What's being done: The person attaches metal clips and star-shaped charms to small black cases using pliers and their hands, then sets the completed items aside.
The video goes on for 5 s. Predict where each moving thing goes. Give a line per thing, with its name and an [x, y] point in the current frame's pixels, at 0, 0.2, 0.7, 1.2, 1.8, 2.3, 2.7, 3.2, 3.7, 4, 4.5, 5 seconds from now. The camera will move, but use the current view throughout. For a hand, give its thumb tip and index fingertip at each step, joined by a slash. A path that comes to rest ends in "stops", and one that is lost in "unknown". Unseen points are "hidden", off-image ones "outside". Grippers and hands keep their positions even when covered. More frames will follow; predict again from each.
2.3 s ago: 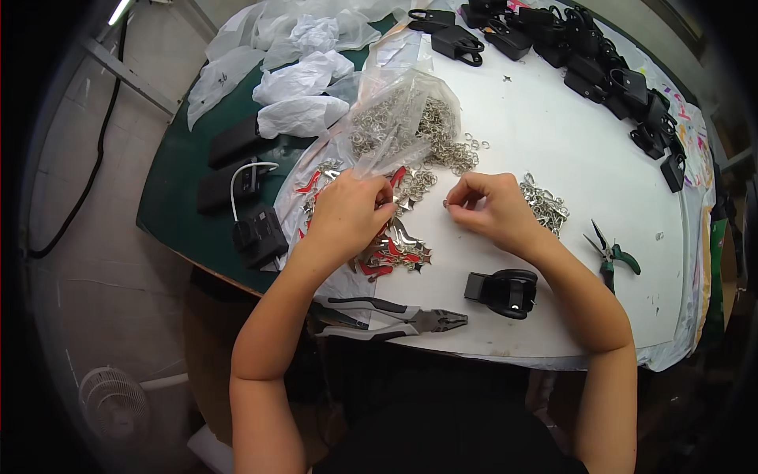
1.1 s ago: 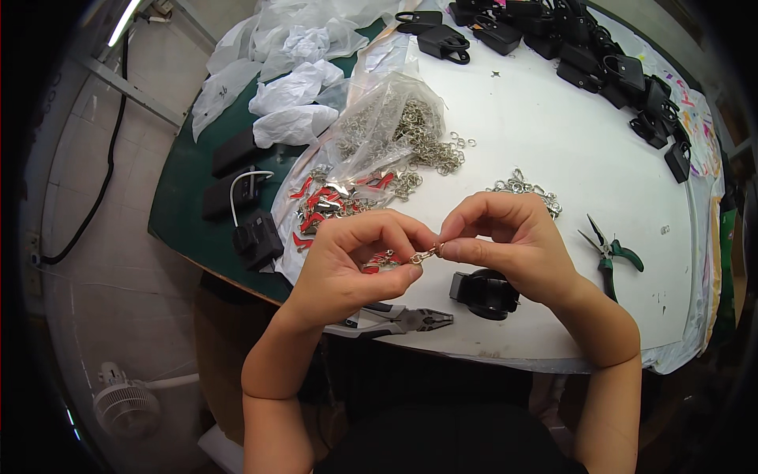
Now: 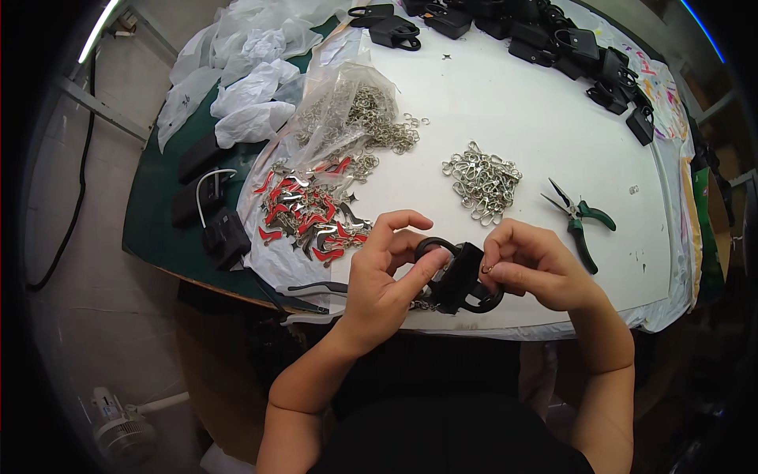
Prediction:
grey-handled combination pliers: [332, 303] [332, 303] [332, 303] [332, 303] [332, 303] [332, 303] [332, 303] [332, 303] [358, 302] [356, 297] [392, 324] [383, 319]
black mini handbag case: [457, 277] [460, 298] [471, 311] [472, 313] [476, 317] [473, 320] [473, 287] [470, 285] [468, 294] [464, 300] [460, 296] [457, 298]
red high-heel charm with chain: [487, 270] [483, 316] [497, 281] [489, 288] [492, 292] [495, 295] [497, 298] [505, 290] [507, 279] [503, 286] [494, 291] [491, 300]
left hand: [444, 259]/[437, 238] [461, 263]/[459, 249] [474, 296]/[479, 265] [466, 296]/[478, 266] [459, 293]/[485, 272] [479, 308]/[476, 281] [465, 309]/[484, 294] [463, 310]/[482, 298] [352, 328]/[334, 304] [347, 322]/[329, 307] [368, 356]/[346, 322] [365, 344]/[337, 315]
right hand: [491, 272]/[490, 266] [484, 319]/[483, 314] [486, 292]/[488, 280] [488, 296]/[488, 277] [488, 295]/[491, 277] [494, 303]/[488, 287] [501, 310]/[507, 297] [499, 314]/[511, 307] [504, 309]/[510, 299] [496, 322]/[501, 309] [485, 334]/[489, 323] [552, 262]/[573, 217]

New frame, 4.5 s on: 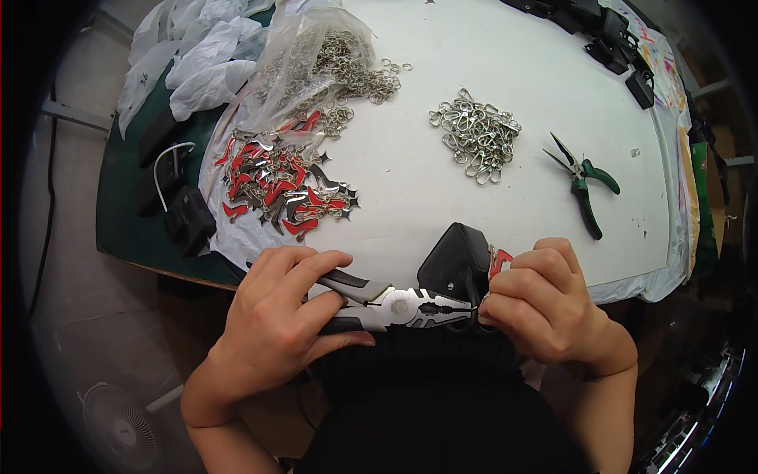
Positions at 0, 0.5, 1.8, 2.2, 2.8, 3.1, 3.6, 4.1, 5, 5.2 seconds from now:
grey-handled combination pliers: [379, 307] [368, 302] [325, 296] [334, 292] [357, 269] stops
green-handled needle-nose pliers: [580, 177] [580, 177] [531, 308] [536, 301] [563, 299] [593, 192] [599, 186] stops
black mini handbag case: [456, 268] [453, 270] [414, 255] [422, 259] [451, 293] [453, 272] [446, 297] [400, 301] [204, 355] hidden
red high-heel charm with chain: [497, 263] [492, 273] [466, 257] [472, 262] [502, 266] [507, 236] [484, 244] [459, 253] hidden hidden
left hand: [355, 342]/[326, 307] [350, 329]/[315, 302] [321, 306]/[290, 247] [328, 304]/[308, 250] [438, 351]/[457, 222] [448, 311]/[458, 223] [451, 335]/[454, 246] [407, 334]/[386, 260] [222, 379]/[198, 338] [204, 359]/[182, 344]
right hand: [488, 312]/[493, 302] [557, 226]/[580, 177] [522, 348]/[538, 280] [525, 335]/[543, 270] [566, 328]/[563, 262] [593, 208]/[604, 185] [483, 297]/[483, 259] [490, 263]/[480, 234] [445, 111]/[445, 104] [440, 120]/[448, 115]

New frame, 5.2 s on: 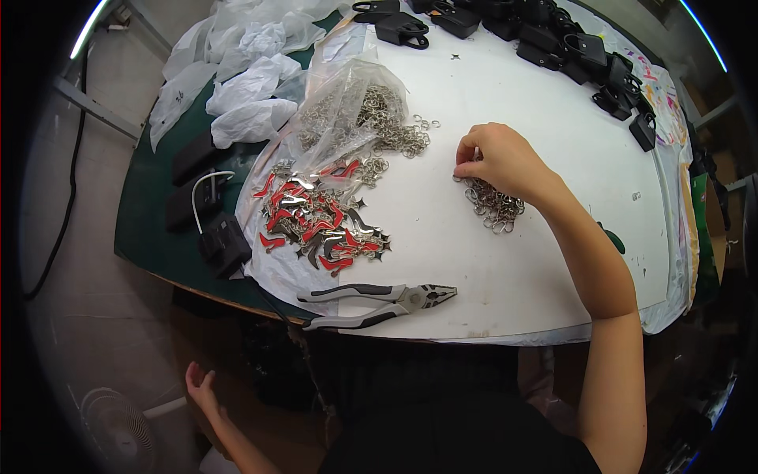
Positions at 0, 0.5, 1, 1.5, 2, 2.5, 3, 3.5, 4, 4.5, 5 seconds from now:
grey-handled combination pliers: [384, 302] [384, 302] [384, 302] [384, 302] [384, 302] [384, 302] [384, 302] [384, 302] [386, 302] [376, 318] [393, 323]
black mini handbag case: [400, 30] [400, 30] [400, 30] [400, 30] [400, 30] [440, 68] [470, 273] [461, 281] [466, 267] [468, 294] [461, 294]
silver swivel clip: hidden [476, 187] [447, 202] [476, 230] [542, 200] [563, 194] [522, 271] hidden hidden hidden hidden
left hand: [215, 375]/[193, 358] [447, 218]/[439, 185] [448, 215]/[445, 203] [468, 236]/[474, 226] [436, 87]/[431, 72] [433, 19]/[439, 36] [486, 285]/[484, 194] [480, 308]/[476, 219] [383, 319]/[368, 296] [376, 347]/[344, 334] [373, 347]/[354, 331]
right hand: [461, 173]/[468, 168] [477, 189]/[484, 190] [507, 223]/[501, 215] [496, 236]/[486, 229] [544, 208]/[558, 203] [566, 206]/[574, 200] [527, 267]/[524, 257] [499, 277]/[503, 262] [494, 267]/[504, 262] [485, 299]/[496, 293] [474, 324]/[487, 304]

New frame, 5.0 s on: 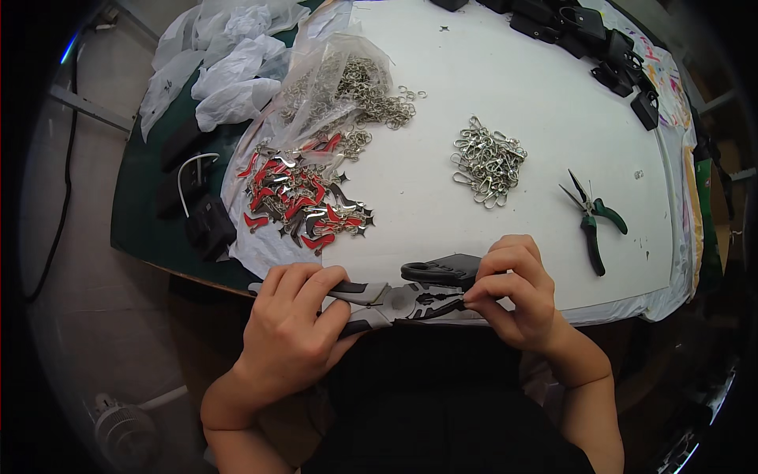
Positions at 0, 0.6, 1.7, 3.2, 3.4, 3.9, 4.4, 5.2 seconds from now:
grey-handled combination pliers: [374, 305] [348, 297] [337, 306] [366, 287] stops
green-handled needle-nose pliers: [591, 213] [583, 239] [532, 312] [595, 194] stops
black mini handbag case: [445, 274] [443, 281] [441, 282] [488, 250] [480, 247] stops
silver swivel clip: hidden [471, 291] hidden [518, 249] hidden hidden hidden hidden
metal star and heel charm with chain: hidden hidden hidden hidden hidden hidden [358, 158] [386, 167]
small bunch of silver jump rings: hidden hidden [352, 144] [352, 144] [352, 144] [366, 144] [407, 151] [420, 147]
left hand: [355, 331]/[332, 314] [327, 315]/[310, 286] [309, 326]/[315, 266] [456, 271]/[492, 201] [405, 241]/[417, 182] [338, 191]/[332, 173] [355, 167]/[347, 157] [397, 156]/[403, 148]
right hand: [460, 306]/[472, 284] [579, 269]/[586, 234] [526, 344]/[544, 282] [523, 189]/[520, 154] [424, 135]/[419, 125] [385, 140]/[386, 141] [412, 133]/[412, 136] [438, 159]/[425, 158]

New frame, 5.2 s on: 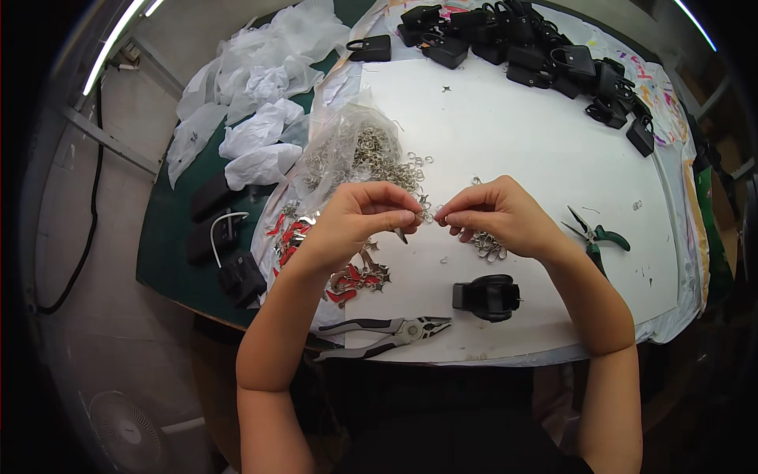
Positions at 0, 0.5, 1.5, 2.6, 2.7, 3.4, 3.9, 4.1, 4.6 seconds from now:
metal star and heel charm with chain: [404, 230] [431, 234] [422, 221] [426, 210] [425, 210] [433, 207] [435, 210] [435, 207] [440, 221]
left hand: [413, 220]/[418, 213] [428, 224]/[436, 215] [425, 248]/[426, 213] [415, 223]/[419, 203] [414, 221]/[419, 202] [411, 215]/[405, 188] [424, 228]/[425, 215] [411, 229]/[411, 210] [426, 226]/[439, 215]
right hand: [449, 221]/[438, 219] [448, 228]/[444, 226] [458, 207]/[452, 203] [463, 190]/[452, 193] [465, 188]/[452, 193] [457, 195]/[451, 198] [454, 200]/[448, 202] [461, 192]/[453, 196] [454, 204]/[447, 206]

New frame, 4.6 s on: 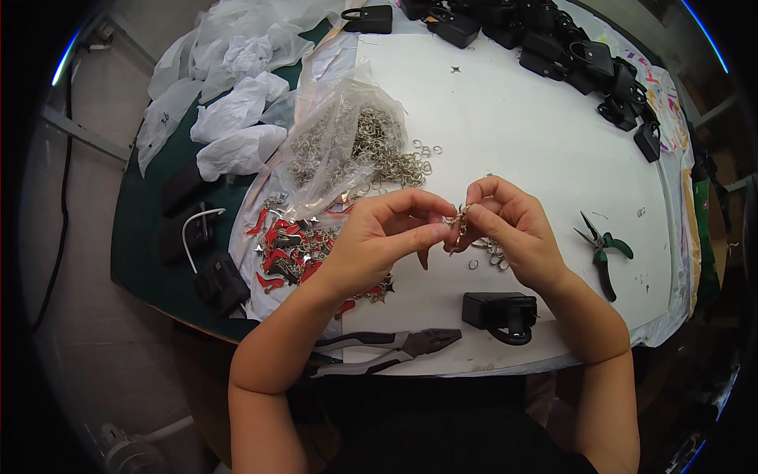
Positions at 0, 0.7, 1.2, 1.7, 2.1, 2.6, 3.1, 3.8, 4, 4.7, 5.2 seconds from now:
black mini handbag case: [499, 314] [499, 314] [499, 314] [490, 323] [493, 340] [489, 346] [489, 348] [496, 357] [490, 357] [506, 343] [510, 344]
silver swivel clip: hidden hidden hidden [498, 360] hidden hidden hidden hidden hidden hidden [480, 371]
metal star and heel charm with chain: [455, 228] [438, 230] [543, 255] [527, 316] [537, 319] hidden hidden hidden [521, 334] [525, 338] [528, 341]
left hand: [441, 234]/[452, 219] [432, 222]/[431, 221] [456, 311]/[464, 276] [497, 347]/[480, 326] [488, 317]/[494, 292] [492, 333]/[495, 309] [486, 331]/[495, 307] [489, 337]/[503, 322] [492, 342]/[502, 325] [498, 346]/[512, 344] [390, 370]/[372, 352]
right hand: [473, 209]/[463, 210] [471, 217]/[465, 215] [553, 243]/[551, 241] [529, 321]/[529, 313] [525, 330]/[524, 324] [511, 318]/[507, 312] [503, 327]/[503, 314] [503, 337]/[506, 324] [516, 344]/[511, 329] [520, 345]/[530, 339] [529, 366]/[539, 362]

